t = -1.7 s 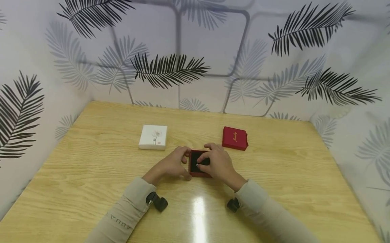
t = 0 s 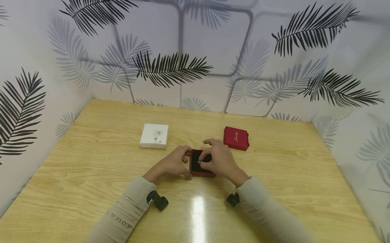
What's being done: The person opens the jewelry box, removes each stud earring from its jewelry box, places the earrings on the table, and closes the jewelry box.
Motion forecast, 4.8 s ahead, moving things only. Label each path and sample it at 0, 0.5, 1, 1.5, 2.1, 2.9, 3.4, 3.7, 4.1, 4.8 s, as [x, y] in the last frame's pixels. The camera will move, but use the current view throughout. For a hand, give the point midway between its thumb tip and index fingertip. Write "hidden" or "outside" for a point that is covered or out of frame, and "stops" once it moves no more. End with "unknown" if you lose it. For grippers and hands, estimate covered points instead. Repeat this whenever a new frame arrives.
small stud earring: [199, 162] [201, 160] [209, 157] [220, 155] [229, 153] [234, 152] [233, 153] [234, 154] [233, 156] [231, 157]
right hand: [201, 159] [204, 157] [211, 155] [220, 152] [228, 151] [233, 150] [233, 151] [234, 151] [234, 153] [233, 154]

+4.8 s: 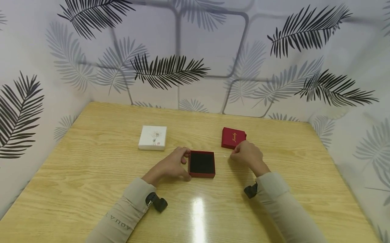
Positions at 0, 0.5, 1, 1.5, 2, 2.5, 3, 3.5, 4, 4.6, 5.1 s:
right hand: [232, 155] [232, 154] [232, 152] [234, 142] [236, 134] [236, 131] [233, 133] [230, 135] stops

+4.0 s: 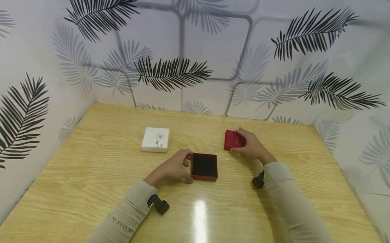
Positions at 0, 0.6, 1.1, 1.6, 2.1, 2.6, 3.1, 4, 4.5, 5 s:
red jewelry box lid with gold lettering: [236, 140] [235, 140] [235, 139] [234, 139] [228, 142] [226, 145] [222, 147] [217, 152] [213, 154] [211, 156]
right hand: [232, 138] [230, 139] [230, 138] [229, 138] [223, 142] [220, 145] [217, 146] [212, 151] [208, 152] [207, 154]

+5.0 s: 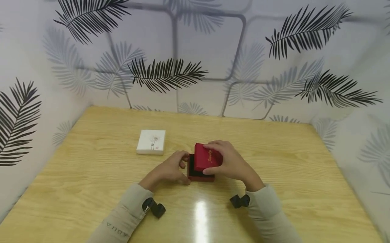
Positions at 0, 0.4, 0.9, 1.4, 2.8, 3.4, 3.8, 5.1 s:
red jewelry box lid with gold lettering: [208, 157] [206, 159] [205, 160] [203, 162] [202, 164] stops
right hand: [204, 155] [202, 157] [201, 158] [199, 159] [198, 161] [197, 162] stops

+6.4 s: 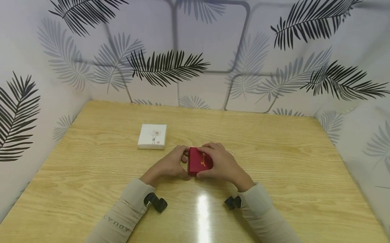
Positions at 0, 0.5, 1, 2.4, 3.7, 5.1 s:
left hand: [193, 162] [193, 162] [193, 162] [193, 162] [193, 161] [165, 133]

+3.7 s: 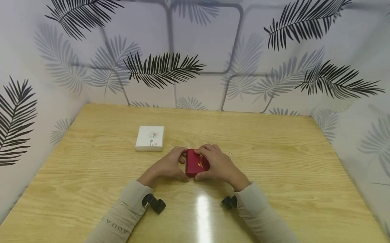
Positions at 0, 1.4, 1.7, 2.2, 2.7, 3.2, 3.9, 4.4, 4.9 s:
red jewelry box lid with gold lettering: [199, 162] [199, 163] [199, 163] [214, 146] [224, 135] [227, 132] [230, 130] [230, 133] [230, 134]
left hand: [191, 162] [162, 134] [156, 133] [155, 133] [151, 131] [150, 133] [149, 135] stops
right hand: [195, 161] [196, 161] [196, 160] [210, 145] [220, 134] [223, 131] stops

